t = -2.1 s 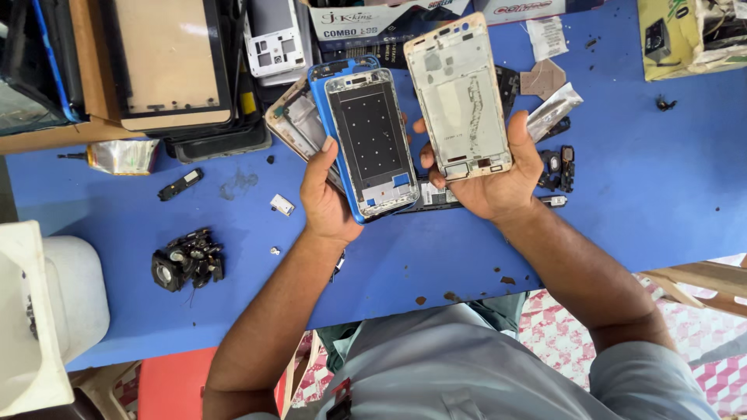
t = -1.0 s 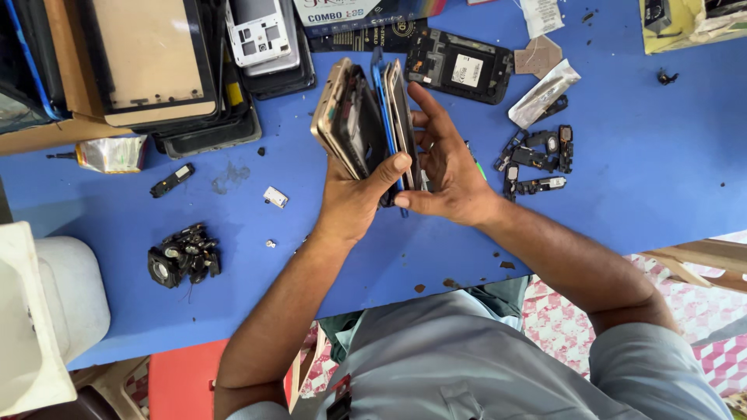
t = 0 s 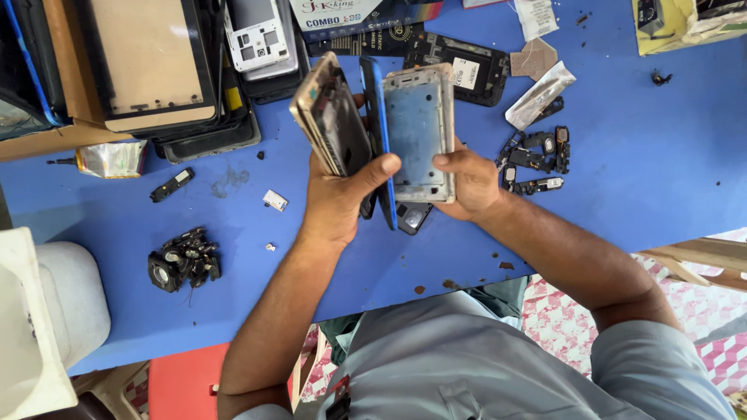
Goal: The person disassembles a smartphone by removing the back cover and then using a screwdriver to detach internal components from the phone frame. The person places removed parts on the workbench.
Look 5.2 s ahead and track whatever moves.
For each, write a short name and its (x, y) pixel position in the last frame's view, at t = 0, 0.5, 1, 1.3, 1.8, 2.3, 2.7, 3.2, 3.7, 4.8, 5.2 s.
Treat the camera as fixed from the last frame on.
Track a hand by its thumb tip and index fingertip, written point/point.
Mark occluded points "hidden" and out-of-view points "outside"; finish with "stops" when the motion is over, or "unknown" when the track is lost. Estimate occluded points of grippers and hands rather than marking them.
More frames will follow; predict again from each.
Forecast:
gold phone frame with white inner plate: (320, 117) (308, 108) (330, 121) (316, 124) (295, 124) (351, 136) (394, 151) (414, 152) (448, 136) (426, 146) (443, 142)
stack of phone frames and covers: (391, 138) (406, 129) (409, 136) (441, 122) (488, 110) (422, 135) (431, 137) (451, 144) (466, 128) (463, 135) (485, 130)
rose-gold hollow phone frame: hidden hidden hidden hidden hidden hidden (381, 147) (363, 168) (350, 162) (363, 149) (366, 156)
cream phone chassis with grey plate: (430, 131) (458, 112) (421, 119) (473, 90) (533, 72) (433, 124) (452, 115) (455, 102) (443, 56) (471, 106) (492, 89)
left hand: (396, 160)/(365, 103) (361, 153)/(374, 112) (378, 143)/(382, 117) (340, 157)/(372, 103) (321, 150)/(363, 99) (356, 142)/(374, 107) (403, 166)/(378, 114) (366, 158)/(384, 127) (299, 139)/(382, 114) (408, 165)/(375, 110) (398, 170)/(389, 131)
right hand: (438, 161)/(397, 117) (444, 149)/(419, 91) (389, 193)/(410, 83) (437, 168)/(408, 101) (475, 147)/(452, 81) (406, 198)/(442, 87) (412, 178)/(415, 120) (435, 186)/(401, 122) (494, 152)/(418, 109) (436, 193)/(441, 113) (464, 171)/(435, 126)

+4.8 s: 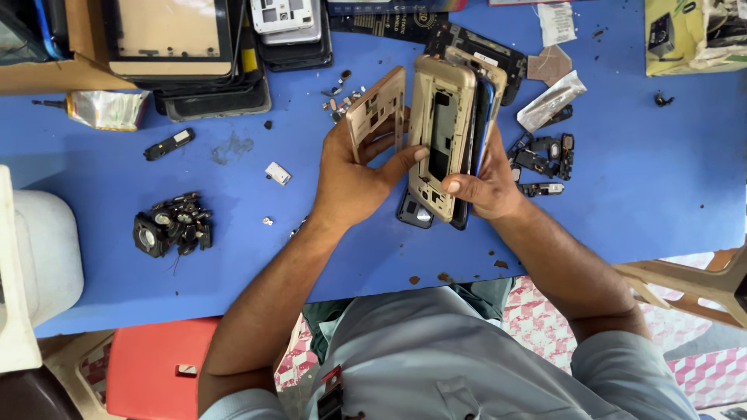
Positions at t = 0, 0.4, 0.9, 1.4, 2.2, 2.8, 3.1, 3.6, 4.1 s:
gold phone frame with white inner plate: (439, 134) (454, 134) (463, 137) (474, 138) (431, 116) (373, 107) (399, 111) (401, 129) (388, 133)
stack of phone frames and covers: (479, 128) (498, 127) (505, 116) (508, 110) (467, 113) (491, 80) (450, 95) (464, 120) (476, 135)
rose-gold hollow phone frame: (377, 128) (379, 136) (387, 123) (407, 134) (383, 110) (402, 88) (415, 100) (435, 117) (440, 127)
cream phone chassis with grey plate: (491, 99) (512, 86) (505, 60) (509, 54) (481, 87) (531, 23) (453, 74) (471, 111) (486, 115)
left hand: (421, 151)/(395, 89) (411, 154)/(406, 113) (419, 158)/(404, 99) (432, 169)/(415, 106) (372, 104)/(390, 80) (365, 110)/(405, 70) (384, 120)/(424, 91) (368, 129)/(431, 97) (366, 120)/(415, 103)
right hand: (446, 183)/(457, 103) (475, 165)/(445, 117) (493, 163)/(454, 117) (498, 169)/(455, 101) (433, 149)/(465, 66) (474, 105)/(482, 33) (464, 76)/(433, 25) (476, 107)/(445, 76) (496, 119)/(467, 98)

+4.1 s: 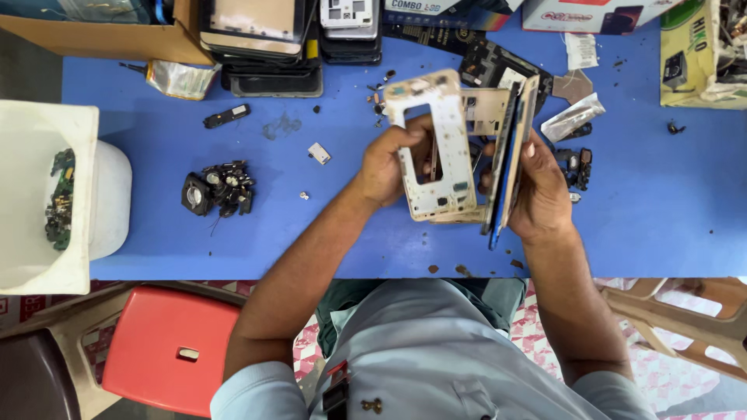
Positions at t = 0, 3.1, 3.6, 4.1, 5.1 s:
gold phone frame with white inner plate: (431, 146) (300, 63) (300, 61) (302, 50) (329, 69)
stack of phone frames and covers: (511, 157) hidden hidden hidden (351, 1)
left hand: (415, 131)/(459, 123) (217, 41)/(322, 14) (169, 55)/(332, 7) (181, 38)/(340, 10) (264, 62)/(334, 28)

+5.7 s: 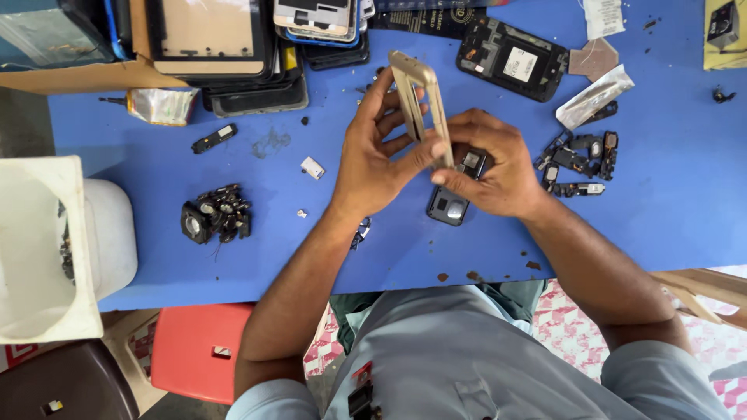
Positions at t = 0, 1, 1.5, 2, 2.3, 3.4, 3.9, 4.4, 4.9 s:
gold phone frame with white inner plate: (420, 111) (440, 114) (476, 79) (469, 96) (466, 96) (531, 80) (500, 80) (349, 139) (431, 131)
left hand: (441, 146)/(391, 65) (447, 150)/(429, 102) (458, 160)/(447, 148) (453, 159)/(447, 149) (452, 154)/(446, 150) (485, 206)/(501, 184) (468, 167)/(415, 74) (405, 188)/(333, 80) (473, 152)/(418, 70)
right hand: (432, 179)/(433, 133) (461, 157)/(451, 141) (491, 123)/(477, 113) (492, 138)/(471, 131) (488, 137)/(469, 135) (527, 123)/(515, 109) (517, 115)/(515, 95) (474, 154)/(446, 150) (489, 136)/(481, 100)

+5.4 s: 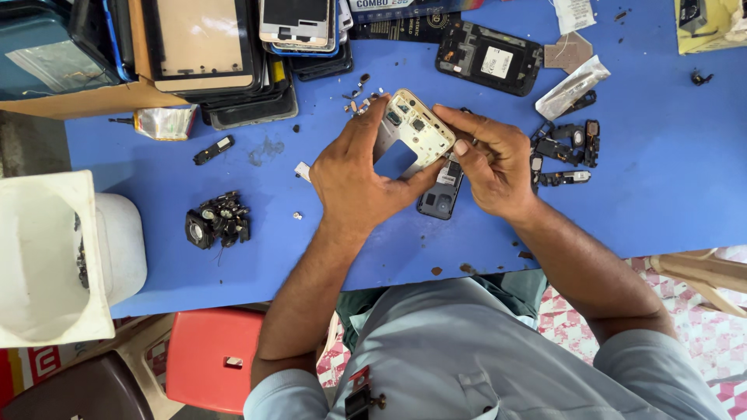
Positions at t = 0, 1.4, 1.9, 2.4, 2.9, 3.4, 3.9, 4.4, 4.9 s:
gold phone frame with white inner plate: (406, 142) (414, 142) (446, 150) (415, 133) (413, 133) (430, 122) (449, 125) (454, 132) (449, 136)
left hand: (442, 159)/(383, 96) (438, 174)/(395, 104) (431, 210)/(413, 116) (423, 184)/(398, 111) (424, 186)/(400, 111) (439, 175)/(404, 98) (452, 179)/(420, 107) (462, 184)/(426, 108) (458, 183)/(422, 111)
right hand: (459, 139)/(442, 111) (452, 129)/(443, 107) (479, 116)/(479, 108) (447, 163)/(439, 133) (445, 140)/(444, 119) (464, 112)/(477, 94) (498, 105)/(499, 71) (488, 101)/(496, 77) (486, 95)/(489, 87)

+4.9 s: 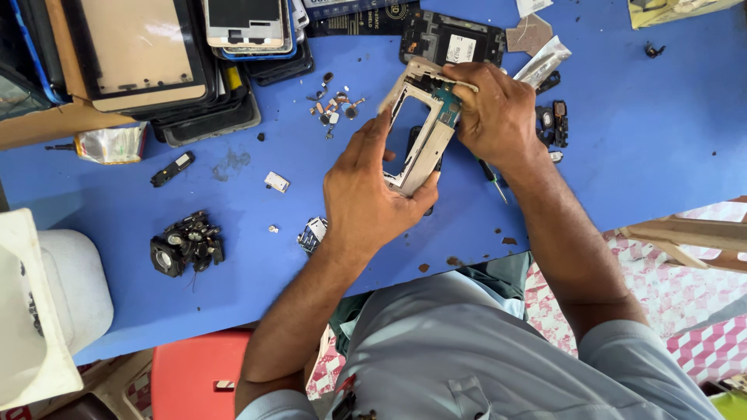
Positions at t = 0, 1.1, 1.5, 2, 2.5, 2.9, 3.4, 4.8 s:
gold phone frame with white inner plate: (418, 128) (405, 122) (415, 120) (418, 125) (418, 125) (417, 129) (420, 127) (417, 66)
left hand: (432, 176)/(387, 105) (422, 170)/(372, 110) (422, 174)/(378, 95) (430, 178)/(387, 101) (432, 176)/(385, 103) (426, 177)/(381, 102) (427, 177)/(393, 97) (434, 185)/(338, 79)
right hand: (452, 82)/(454, 73) (440, 96)/(443, 73) (450, 118)/(459, 58) (458, 85)/(458, 64) (466, 71)/(462, 70) (464, 68)/(465, 67) (470, 80)/(466, 66) (473, 66)/(471, 70)

